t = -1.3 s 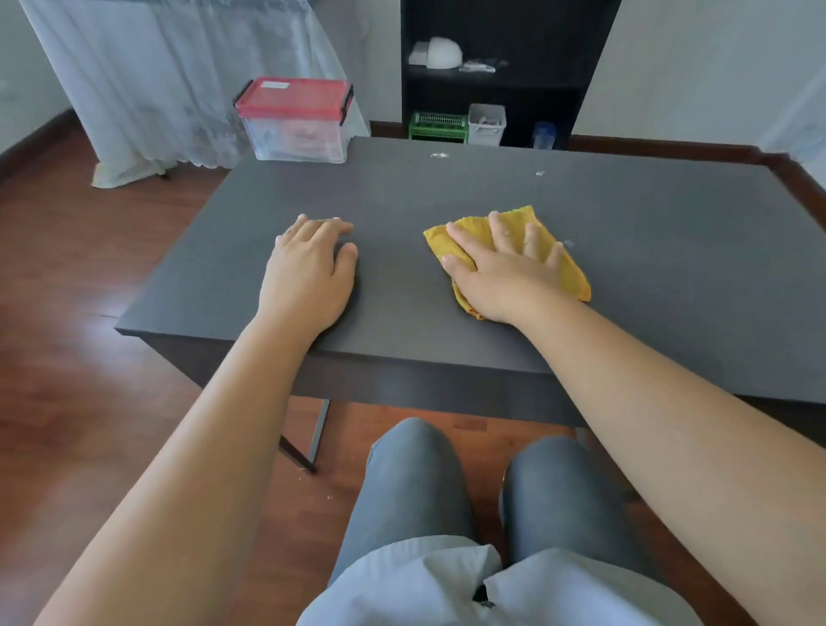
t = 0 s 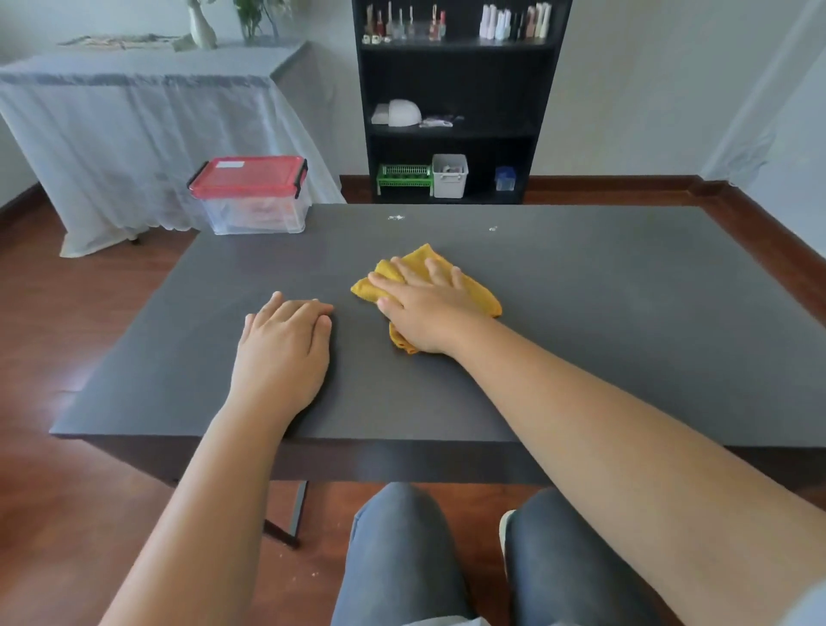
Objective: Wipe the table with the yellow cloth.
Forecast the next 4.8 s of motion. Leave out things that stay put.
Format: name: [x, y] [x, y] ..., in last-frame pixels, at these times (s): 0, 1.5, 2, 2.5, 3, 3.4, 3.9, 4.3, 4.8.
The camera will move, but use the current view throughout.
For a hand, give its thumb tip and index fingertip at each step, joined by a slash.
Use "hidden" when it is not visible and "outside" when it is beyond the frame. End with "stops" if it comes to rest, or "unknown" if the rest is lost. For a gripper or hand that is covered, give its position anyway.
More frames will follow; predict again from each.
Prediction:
yellow cloth: [426, 297] [418, 220] [394, 280] [379, 275] [437, 340] [313, 345] [374, 309] [244, 398] [230, 298]
left hand: [318, 314]/[327, 308] [373, 320]/[380, 299] [332, 303]/[352, 285] [253, 324]/[265, 311] [219, 326]/[233, 311] [187, 332]/[198, 317] [137, 338]/[127, 313] [70, 315]/[115, 319] [21, 314]/[80, 305]
right hand: [385, 295]/[371, 273] [384, 213]/[379, 199] [361, 288]/[333, 280] [343, 271]/[322, 262] [397, 349]/[368, 324] [245, 357]/[239, 330] [322, 304]/[312, 281] [192, 422]/[160, 402] [174, 303]/[168, 285]

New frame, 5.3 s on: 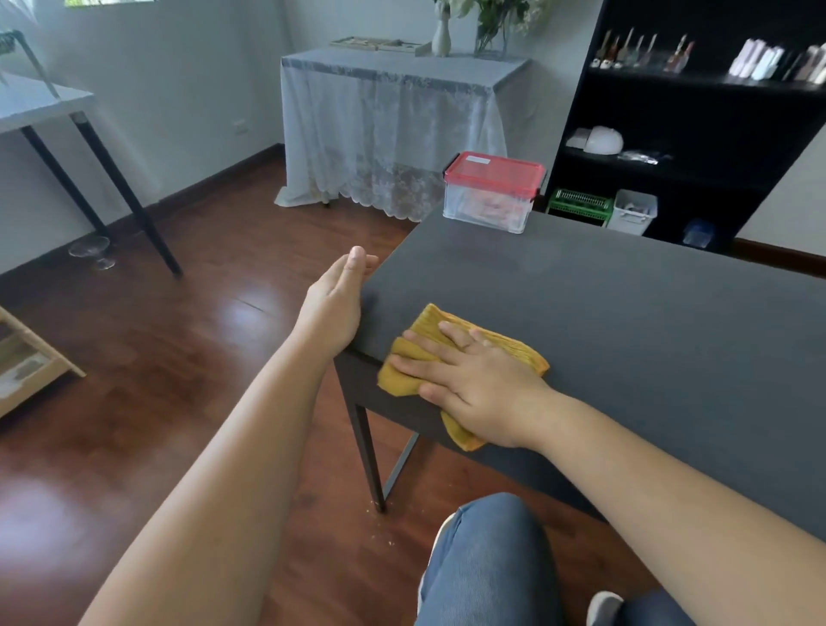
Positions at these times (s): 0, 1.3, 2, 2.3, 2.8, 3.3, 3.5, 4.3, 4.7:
yellow cloth: [461, 370] [577, 369] [777, 488] outside outside outside outside [630, 263] [741, 275]
left hand: [356, 248]/[382, 264] [514, 317]/[521, 306] [693, 408]/[681, 387] [730, 421]/[706, 392] [725, 399]/[704, 368] [721, 397]/[703, 357] [723, 399]/[704, 358] [616, 288]/[607, 273] [625, 297]/[607, 281]
right hand: [420, 377]/[392, 350] [528, 343]/[523, 309] [708, 437]/[692, 393] outside [776, 438]/[752, 390] outside outside [601, 247]/[590, 231] [708, 259]/[706, 238]

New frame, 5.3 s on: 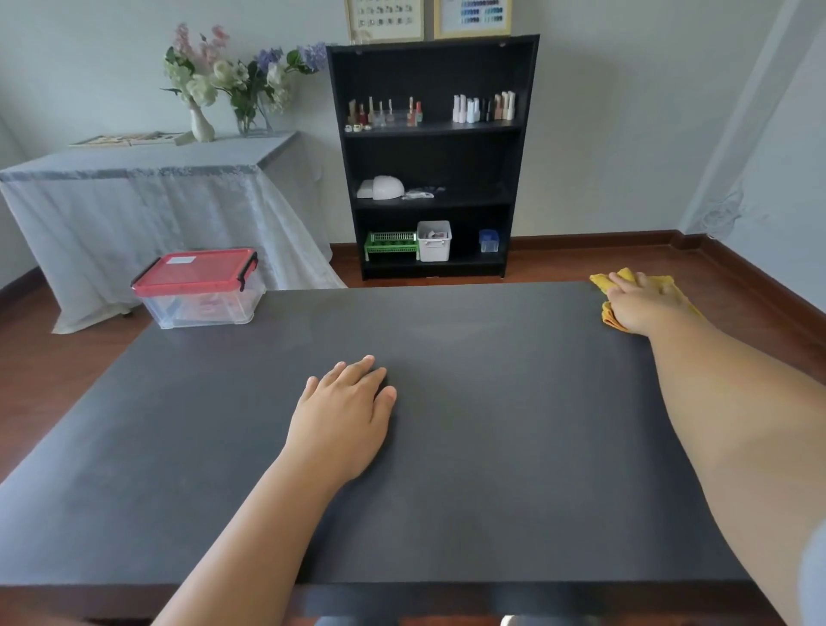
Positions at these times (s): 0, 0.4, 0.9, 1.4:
yellow cloth: [644, 301] [673, 337] [734, 456] [737, 448]
left hand: [386, 383]/[386, 369] [434, 409]/[432, 386] [480, 465]/[474, 430] [490, 480]/[482, 434]
right hand: [615, 284]/[615, 270] [655, 324]/[650, 306] [660, 426]/[643, 391] [728, 429]/[711, 388]

